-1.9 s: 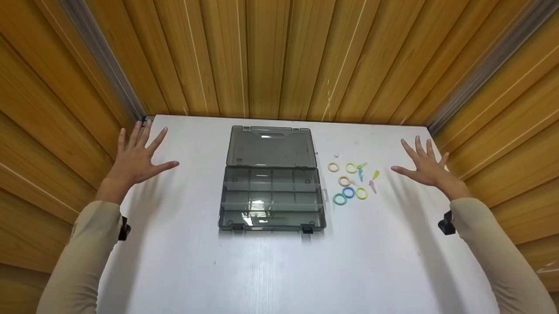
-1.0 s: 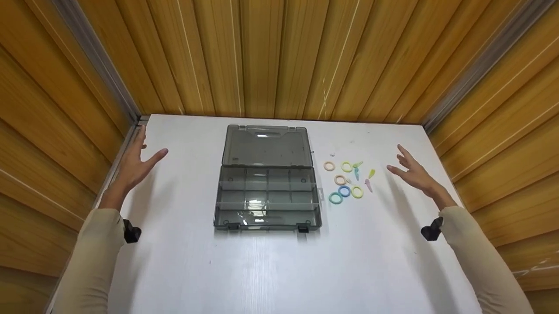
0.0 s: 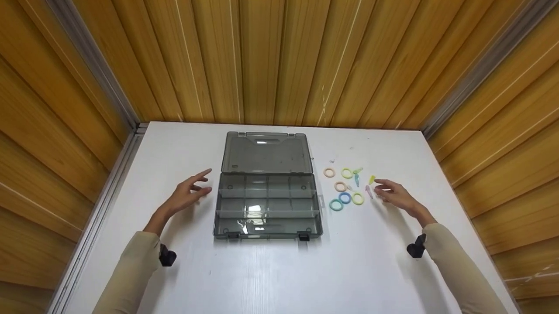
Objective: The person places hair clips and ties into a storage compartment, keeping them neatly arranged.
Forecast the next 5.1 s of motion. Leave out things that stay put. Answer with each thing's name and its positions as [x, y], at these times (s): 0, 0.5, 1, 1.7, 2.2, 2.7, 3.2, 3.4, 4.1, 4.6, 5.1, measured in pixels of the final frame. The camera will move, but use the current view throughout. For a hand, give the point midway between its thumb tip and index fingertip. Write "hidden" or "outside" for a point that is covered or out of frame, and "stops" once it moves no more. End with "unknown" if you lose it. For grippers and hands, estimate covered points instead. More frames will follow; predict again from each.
pink hair clip: [369, 192] [369, 192] [369, 192] [368, 191] [361, 184] [338, 175] [314, 177] [303, 178] [265, 185] [252, 192] [238, 202]
left hand: [215, 183] [225, 197] stops
right hand: [380, 189] [376, 193] [373, 197] [374, 195] [366, 187] [343, 179] [318, 181] [309, 182] [271, 191] [257, 198] [245, 208]

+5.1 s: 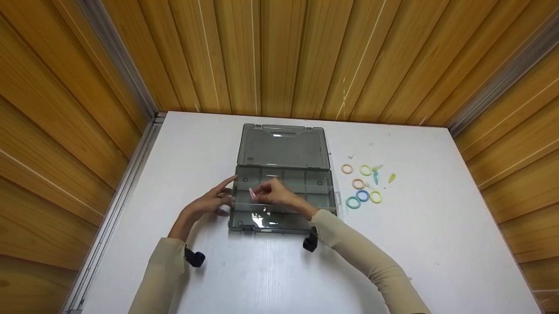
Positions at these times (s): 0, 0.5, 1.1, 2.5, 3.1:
pink hair clip: [252, 194] [247, 198] [242, 201] stops
right hand: [259, 200] [253, 204] [249, 202] [255, 200] [307, 179]

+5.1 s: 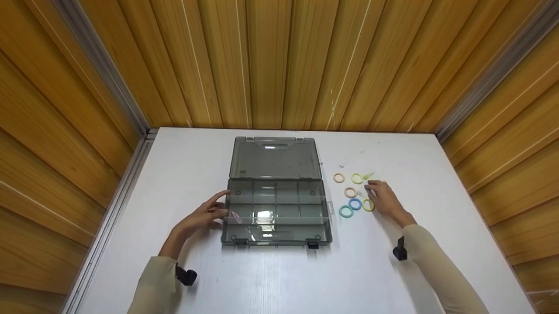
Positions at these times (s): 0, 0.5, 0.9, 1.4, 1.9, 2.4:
teal hair clip: [368, 187] [369, 190] [371, 190] [365, 184] [343, 180] [321, 186]
right hand: [372, 193] [375, 196] [378, 194] [372, 189] [350, 186] [327, 190]

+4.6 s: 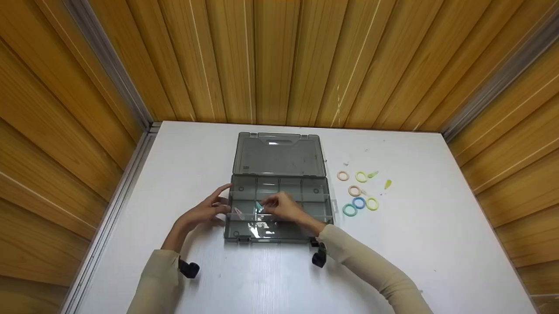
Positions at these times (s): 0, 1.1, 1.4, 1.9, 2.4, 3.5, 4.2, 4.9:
right hand: [267, 212] [259, 213] [261, 214] [264, 212] [261, 213] [295, 201] [369, 186] [397, 183]

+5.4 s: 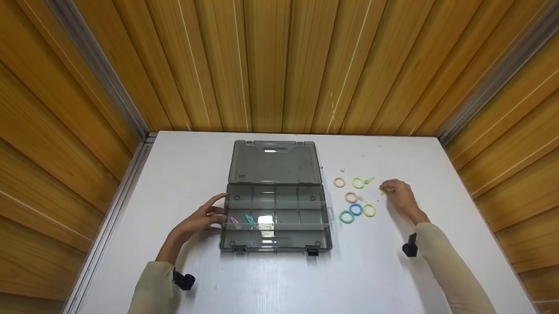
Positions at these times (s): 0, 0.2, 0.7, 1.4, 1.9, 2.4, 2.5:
yellow hair clip: [383, 191] [383, 192] [383, 195] [386, 203] [375, 194] [348, 192] [345, 194]
right hand: [390, 191] [390, 193] [390, 196] [394, 205] [382, 198] [356, 197] [351, 197]

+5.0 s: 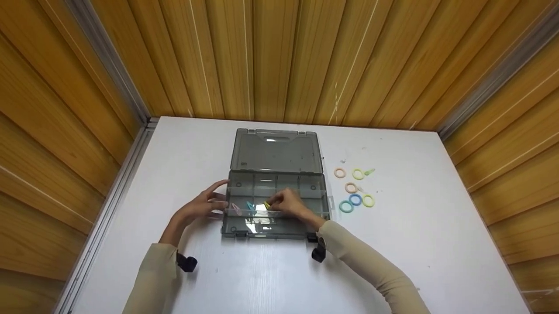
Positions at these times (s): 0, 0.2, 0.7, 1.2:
right hand: [272, 209] [273, 209] [277, 208] [312, 185]

